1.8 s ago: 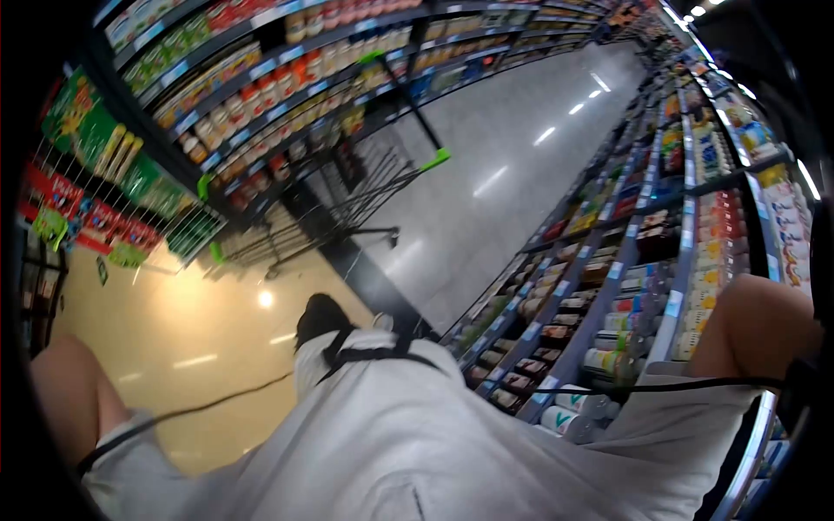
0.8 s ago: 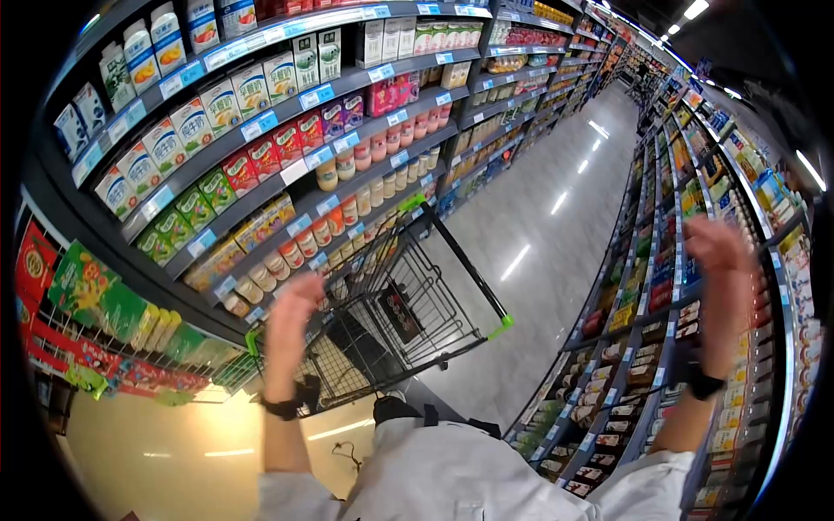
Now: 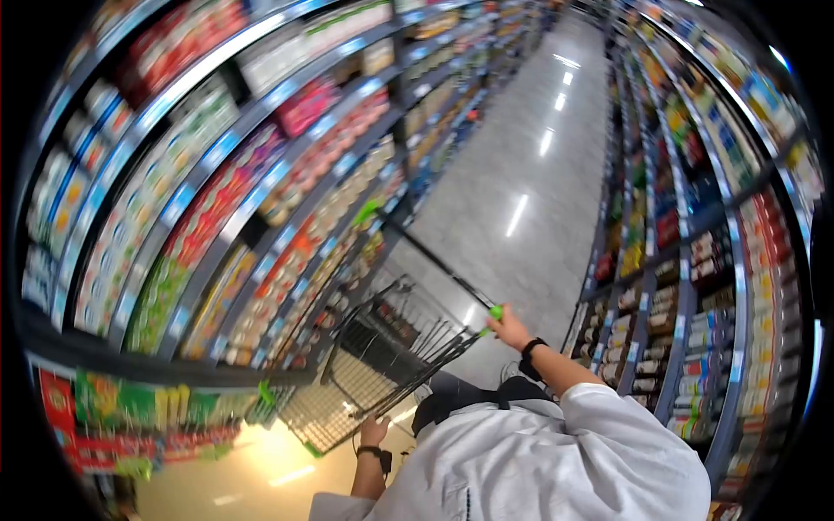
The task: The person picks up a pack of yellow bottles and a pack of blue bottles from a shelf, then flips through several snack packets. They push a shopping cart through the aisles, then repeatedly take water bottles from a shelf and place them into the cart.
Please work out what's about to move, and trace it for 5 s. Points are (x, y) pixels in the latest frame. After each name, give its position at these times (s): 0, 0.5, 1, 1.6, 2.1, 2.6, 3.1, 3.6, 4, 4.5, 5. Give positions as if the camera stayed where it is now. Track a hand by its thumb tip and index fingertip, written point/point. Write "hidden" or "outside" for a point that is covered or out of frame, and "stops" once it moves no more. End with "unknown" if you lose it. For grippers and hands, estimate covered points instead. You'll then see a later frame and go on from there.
shopping cart with green corners: (375, 341) (360, 363) (359, 348) stops
pack of yellow bottles: hidden hidden hidden (452, 18) (452, 18) (452, 18) (452, 18) (462, 16) (464, 17) (491, 33) (493, 40)
left hand: (389, 413)/(375, 409) (460, 410)/(448, 413) (494, 337)/(489, 345) (489, 173)/(489, 181) (443, 63)/(438, 64) (466, 15)/(465, 12) (456, 11)/(448, 10) (466, 12)/(457, 11) (467, 20)/(463, 11) (498, 34)/(487, 34) (491, 44)/(484, 50)
right hand: (486, 316)/(497, 305) (534, 341)/(533, 345) (572, 295)/(571, 308) (600, 203)/(595, 205) (559, 88)/(557, 91) (477, 23)/(473, 20) (471, 17)/(465, 13) (474, 17)/(467, 12) (475, 20)/(469, 10) (494, 25)/(483, 30) (496, 25)/(488, 31)

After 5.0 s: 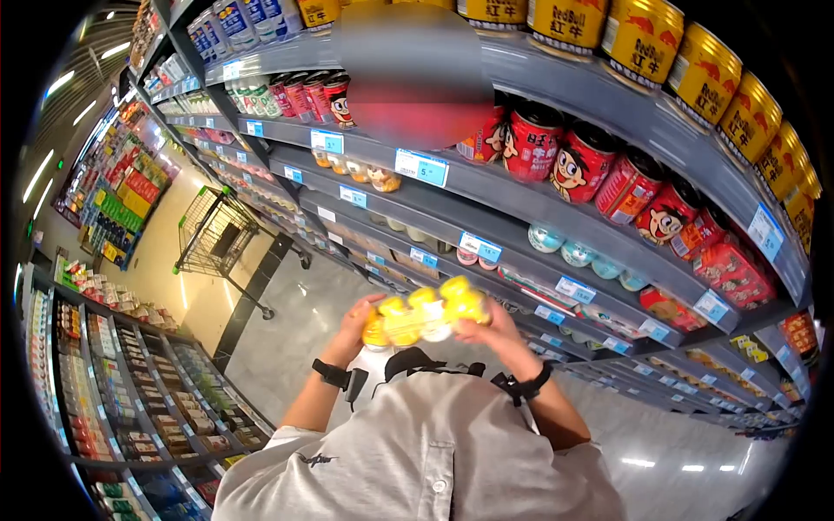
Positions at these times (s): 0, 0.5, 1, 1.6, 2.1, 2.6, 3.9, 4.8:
pack of yellow bottles: (424, 317) (410, 315) (423, 274) (452, 252) (457, 210) (466, 210) (458, 204) (458, 204)
pack of blue bottles: (589, 259) (589, 259) (589, 259) (589, 259) (589, 259) (589, 259) (589, 261) (504, 353)
left hand: (370, 301)/(385, 293) (353, 236)/(368, 235) (371, 354)/(361, 289) (397, 249)/(385, 207) (412, 205)/(395, 172) (438, 193)/(433, 180) (557, 246)/(562, 221) (488, 301)/(494, 303)
right hand: (462, 316)/(461, 302) (423, 275)/(371, 304) (401, 313)/(415, 249) (506, 269)/(523, 237) (505, 236)/(529, 211) (506, 210)/(515, 201) (614, 284)/(633, 259) (561, 351)/(554, 345)

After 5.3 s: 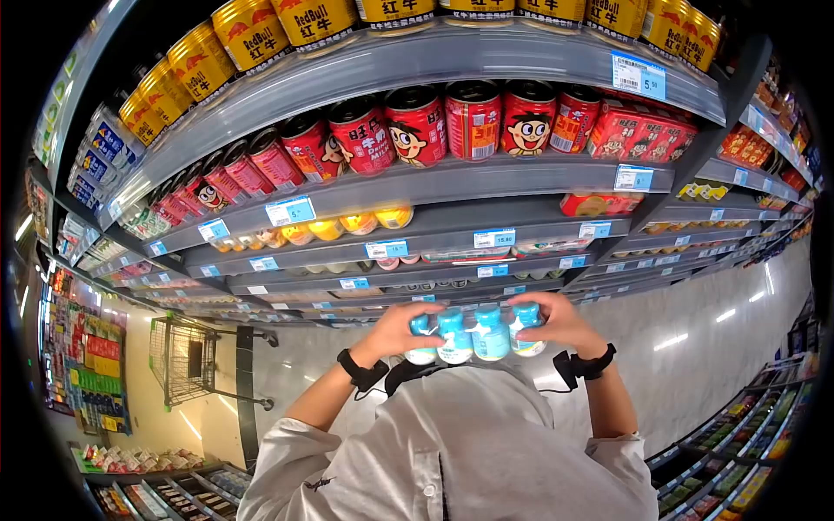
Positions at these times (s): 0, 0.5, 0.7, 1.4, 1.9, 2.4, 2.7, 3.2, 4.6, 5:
pack of blue bottles: (473, 333) (493, 230) (498, 219) (485, 211) (489, 209) (490, 200) (490, 200) (490, 200) hidden hidden
left hand: (442, 334)/(441, 302) (444, 254)/(458, 224) (448, 235)/(457, 219) (429, 200)/(430, 199) (464, 288)/(466, 247) (461, 404)/(465, 388) (537, 401)/(547, 385) (690, 345)/(693, 339) (773, 214)/(776, 211) (787, 207)/(789, 201)
right hand: (519, 335)/(510, 299) (571, 248)/(560, 233) (568, 232)/(558, 217) (550, 199)/(546, 191) (548, 206)/(553, 189) (586, 446)/(583, 439) (592, 474)/(588, 470) (616, 485)/(614, 481) (775, 237)/(775, 230) (780, 235)/(779, 234)

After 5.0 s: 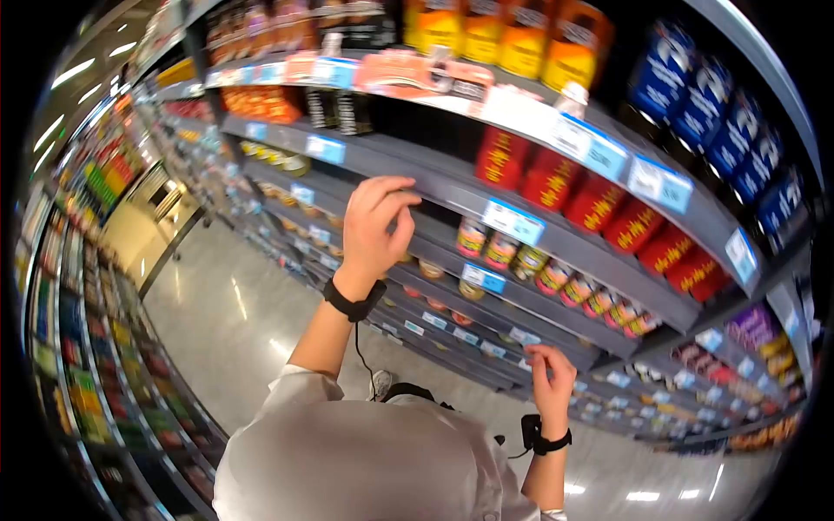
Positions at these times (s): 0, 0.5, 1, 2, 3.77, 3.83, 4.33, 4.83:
left hand: (401, 205)/(411, 193) (323, 102)/(314, 83) (337, 104)/(341, 82) (569, 390)/(582, 389) (730, 486)/(728, 487) (732, 484)/(730, 484) (752, 464)/(751, 463) unknown
right hand: (538, 351)/(532, 346) (405, 252)/(398, 244) (349, 146)/(355, 133) (522, 420)/(523, 411) outside outside outside unknown

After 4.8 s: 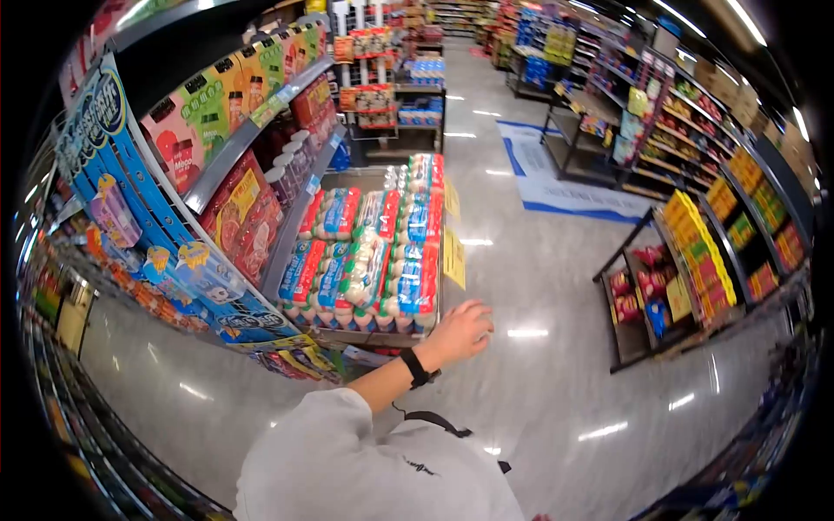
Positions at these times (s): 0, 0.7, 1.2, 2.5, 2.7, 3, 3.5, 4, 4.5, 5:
red display box of snack packets: hidden hidden hidden (396, 52) (396, 52) (396, 52) (396, 52) (396, 50) (412, 41) (429, 53)

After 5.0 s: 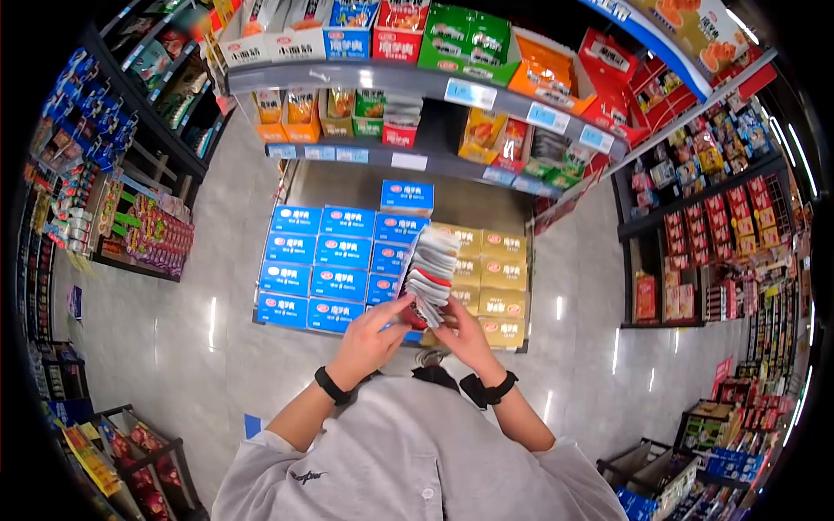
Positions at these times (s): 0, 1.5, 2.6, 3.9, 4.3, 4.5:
red and white snack packet: hidden (401, 331) (413, 313) (429, 327) (440, 303) (411, 309)
left hand: (405, 330)/(406, 324) (382, 331)/(384, 327) (393, 287)/(391, 283) (400, 319)/(417, 304) (393, 291)/(403, 283) (392, 284)/(403, 280)
right hand: (434, 324)/(444, 292) (423, 334)/(426, 324) (442, 319)/(437, 299) (432, 335)/(435, 320) (432, 312)/(446, 293) (406, 321)/(416, 306)

